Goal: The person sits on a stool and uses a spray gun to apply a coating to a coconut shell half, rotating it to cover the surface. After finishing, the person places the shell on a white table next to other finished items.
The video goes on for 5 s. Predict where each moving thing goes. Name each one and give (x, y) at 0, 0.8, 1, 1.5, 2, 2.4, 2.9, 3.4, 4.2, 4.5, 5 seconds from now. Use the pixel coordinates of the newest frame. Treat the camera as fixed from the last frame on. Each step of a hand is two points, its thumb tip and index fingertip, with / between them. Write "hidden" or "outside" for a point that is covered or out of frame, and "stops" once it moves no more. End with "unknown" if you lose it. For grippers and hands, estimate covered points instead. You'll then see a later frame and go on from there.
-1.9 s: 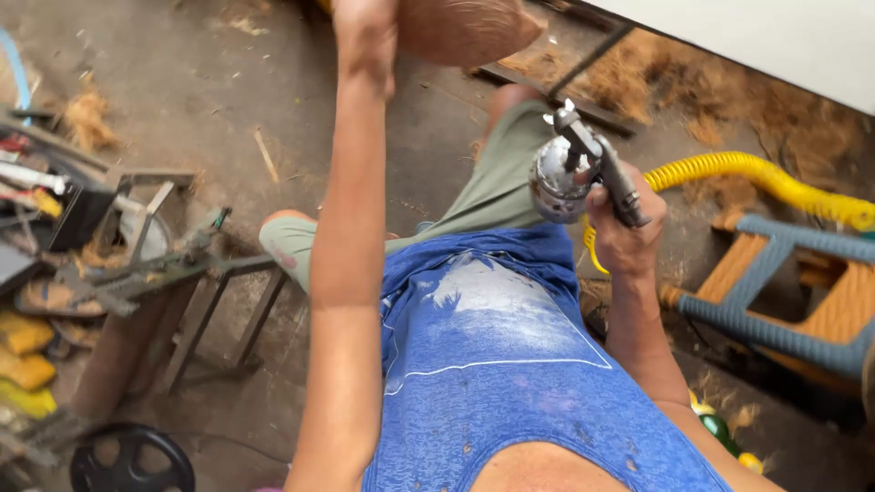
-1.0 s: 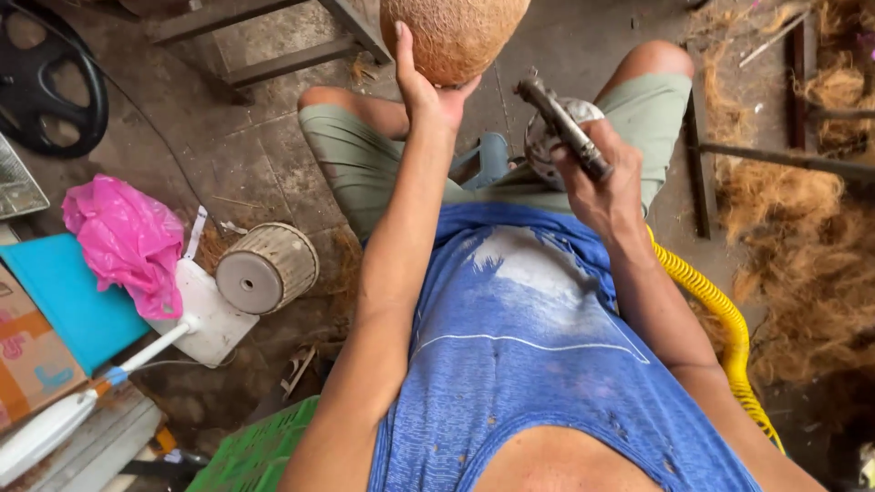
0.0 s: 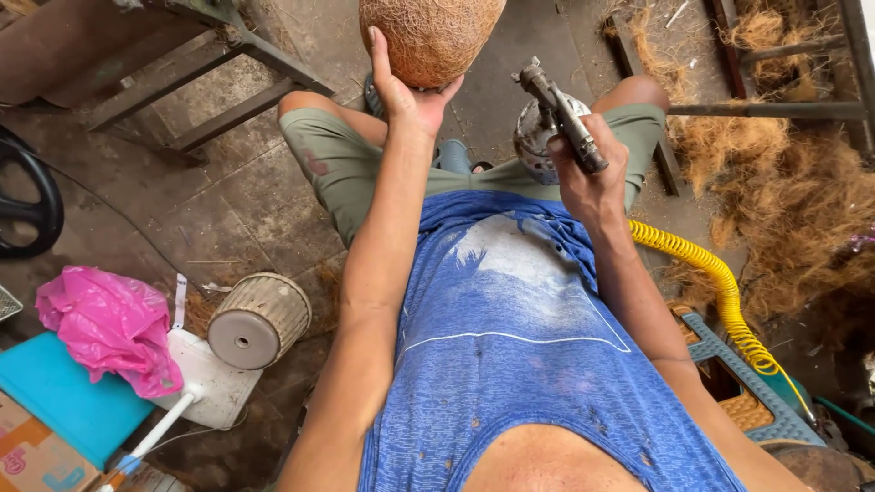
brown coconut fiber shell: (431, 37) (419, 46) (420, 50) (422, 52) (426, 54) (427, 55) (424, 57) (424, 58) (420, 58) stops
metal spray gun: (555, 123) (551, 116) (539, 130) (543, 133) (549, 130) (549, 125) (542, 134) (543, 133) (536, 139) stops
left hand: (375, 36)/(391, 32) (377, 43)/(368, 39) (364, 48)/(385, 36) (364, 51)/(406, 39) (367, 54)/(410, 41) (367, 57)/(410, 43) (366, 56)/(417, 44) (365, 57)/(421, 43) (365, 57)/(417, 44) (372, 51)/(360, 49) (397, 50)/(339, 50)
right hand: (553, 136)/(564, 143) (550, 125)/(561, 133) (537, 136)/(550, 140) (539, 142)/(550, 146) (548, 140)/(563, 149) (547, 136)/(561, 144) (537, 145)/(551, 151) (539, 144)/(553, 151) (528, 153)/(543, 162) (525, 152)/(541, 163) (525, 150)/(540, 156)

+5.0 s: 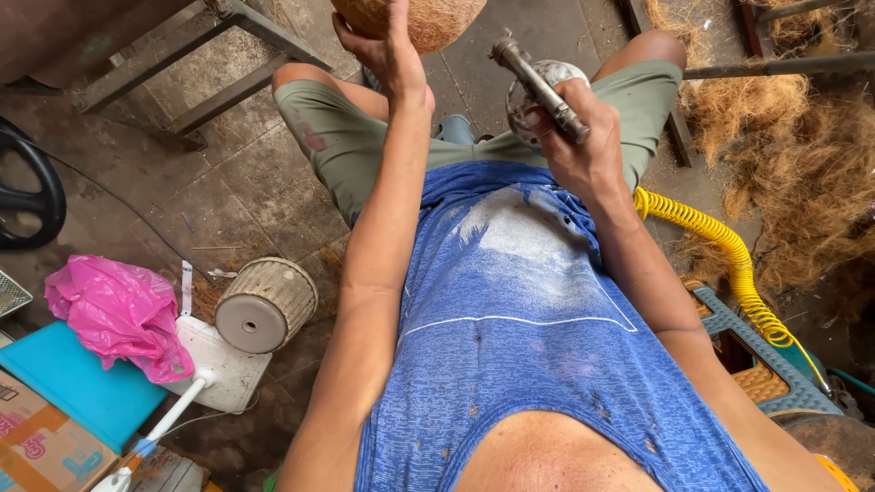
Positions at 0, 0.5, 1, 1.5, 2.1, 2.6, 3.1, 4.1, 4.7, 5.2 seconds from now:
brown coconut fiber shell: (417, 21) (434, 19) (443, 27) (439, 29) (421, 22) (419, 21) (425, 24) (481, 35) (497, 61) (488, 67)
metal spray gun: (541, 94) (550, 88) (560, 87) (560, 88) (573, 90) (584, 83) (594, 77) (598, 79) (620, 52) (628, 65)
left hand: (395, 7)/(334, 13) (458, 26)/outside (462, 51)/outside (454, 60)/outside (432, 51)/(392, 7) (426, 50)/(391, 17) (440, 63)/(393, 34) (445, 81)/(418, 31) (415, 81)/(424, 42) (434, 118)/(398, 25)
right hand: (534, 112)/(550, 118) (543, 100)/(546, 87) (554, 97)/(571, 105) (553, 98)/(567, 106) (568, 107)/(574, 109) (579, 92)/(585, 97) (590, 84)/(599, 94) (605, 58)/(593, 80) (605, 69)/(603, 92) (609, 63)/(602, 83)

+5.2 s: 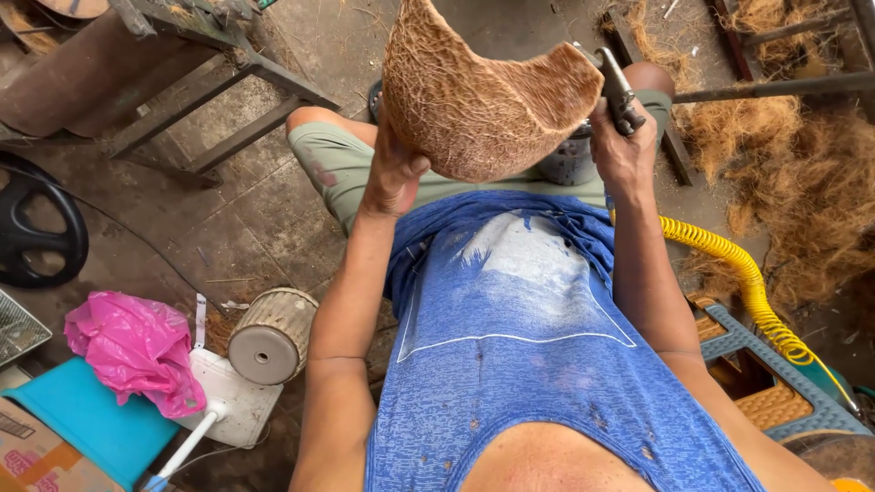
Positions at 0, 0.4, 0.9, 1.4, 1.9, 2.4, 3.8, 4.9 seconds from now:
brown coconut fiber shell: (479, 107) (410, 51) (410, 53) (413, 50) (417, 50) (421, 53) (417, 55) (418, 61)
metal spray gun: (610, 98) (567, 119) (560, 122) (541, 136) (546, 130) (560, 118) (541, 134) (562, 116)
left hand: (431, 154)/(396, 74) (425, 99)/(329, 31) (424, 97)/(333, 30) (428, 86)/(352, 25) (431, 79)/(372, 29) (428, 76)/(382, 36) (396, 65)/(421, 48) (426, 114)/(435, 64)
right hand: (592, 97)/(587, 115) (571, 132)/(570, 118) (559, 135)/(575, 144) (537, 155)/(548, 155) (540, 148)/(556, 151) (555, 131)/(569, 135) (531, 150)/(549, 152) (553, 126)/(571, 134)

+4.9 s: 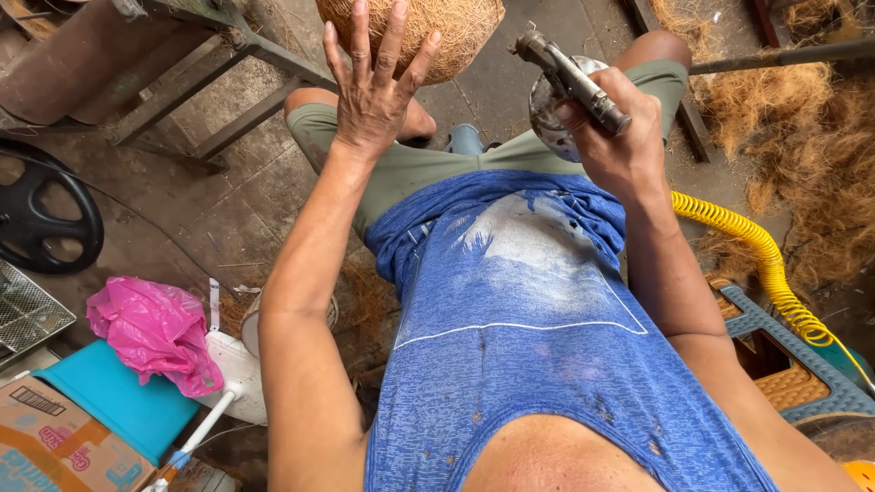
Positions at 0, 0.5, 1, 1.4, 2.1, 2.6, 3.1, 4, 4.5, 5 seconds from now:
brown coconut fiber shell: (417, 34) (434, 34) (460, 51) (409, 36) (413, 33) (422, 33) stops
metal spray gun: (569, 90) (574, 86) (589, 78) (553, 109) (548, 105) (535, 110) (562, 96) (567, 101) (554, 113) (572, 100)
left hand: (427, 91)/(434, 37) (444, 73)/(373, 4) (421, 87)/(402, 54) (402, 66)/(366, 54) (402, 47)/(383, 40) (413, 49)/(392, 47) (401, 51)/(396, 39) (389, 56)/(395, 45) (379, 57)/(402, 44) (378, 62)/(407, 50)
right hand: (559, 102)/(578, 109) (574, 91)/(579, 93) (595, 87)/(583, 86) (552, 120)/(553, 102) (538, 115)/(556, 125) (530, 125)/(545, 129) (554, 106)/(575, 119) (560, 107)/(578, 121) (545, 130)/(559, 136) (566, 111)/(581, 120)

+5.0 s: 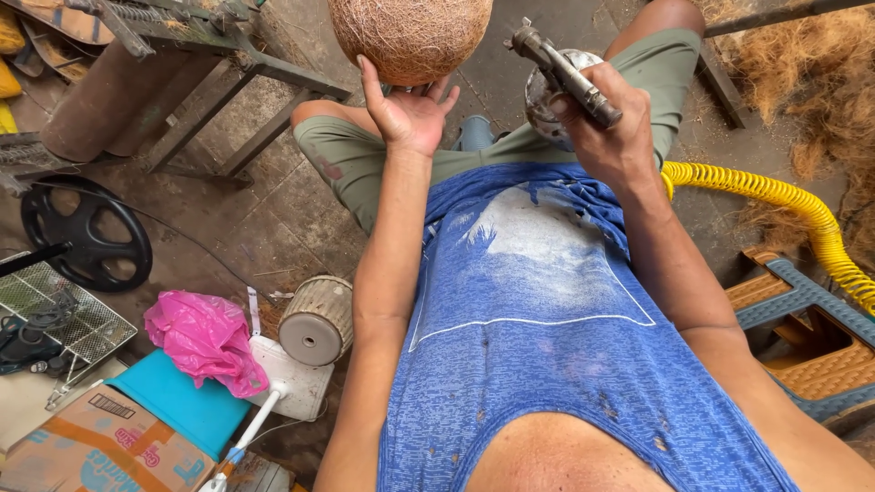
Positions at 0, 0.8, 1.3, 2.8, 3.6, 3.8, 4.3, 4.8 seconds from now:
brown coconut fiber shell: (410, 37) (401, 38) (397, 36) (427, 41) (485, 65) (498, 79) (494, 82) (398, 59)
metal spray gun: (562, 83) (560, 87) (557, 87) (606, 52) (619, 64) (628, 55) (609, 42) (550, 93)
left hand: (364, 68)/(398, 50) (354, 72)/(400, 50) (346, 70)/(397, 45) (373, 81)/(391, 58) (387, 113)/(367, 63) (449, 151)/(374, 79) (460, 152)/(452, 151) (366, 68)/(361, 38)
right hand: (556, 95)/(573, 103) (548, 103)/(567, 109) (546, 101)/(564, 108) (619, 57)/(626, 22) (600, 65)/(604, 85) (592, 58)/(591, 57) (603, 54)/(597, 59) (552, 110)/(549, 94)

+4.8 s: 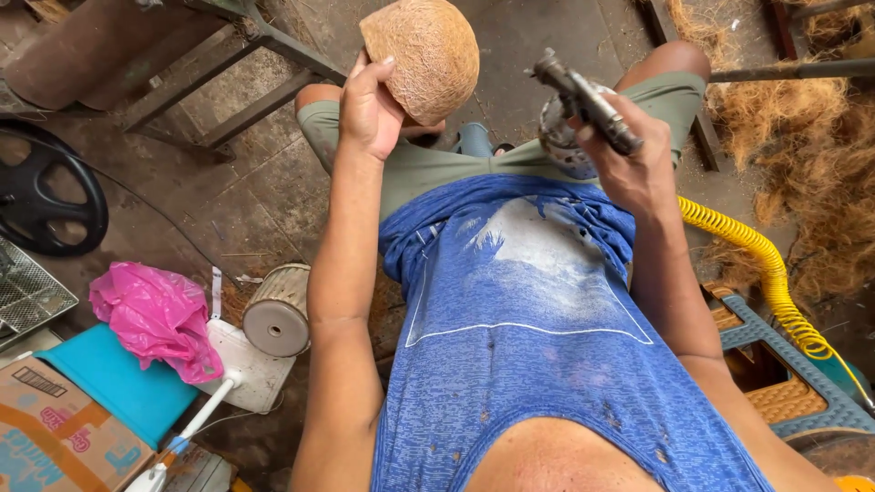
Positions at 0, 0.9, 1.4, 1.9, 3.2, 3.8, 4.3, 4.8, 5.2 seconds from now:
brown coconut fiber shell: (424, 57) (441, 56) (444, 53) (435, 55) (435, 60) stops
metal spray gun: (578, 115) (558, 126) (571, 113) (558, 126) (549, 128) (566, 120) (565, 123) (568, 120) (575, 116)
left hand: (391, 61)/(389, 30) (414, 70)/(408, 53) (418, 79)/(418, 54) (399, 75)/(413, 52) (392, 74)/(401, 51) (386, 75)/(398, 55) (377, 72)/(387, 52) stops
right hand: (580, 131)/(575, 115) (547, 138)/(558, 140) (560, 124)/(574, 128) (547, 139)/(563, 141) (538, 149)/(559, 149) (552, 133)/(572, 136) (547, 140)/(572, 144) (554, 133)/(574, 139) (561, 127)/(578, 134)

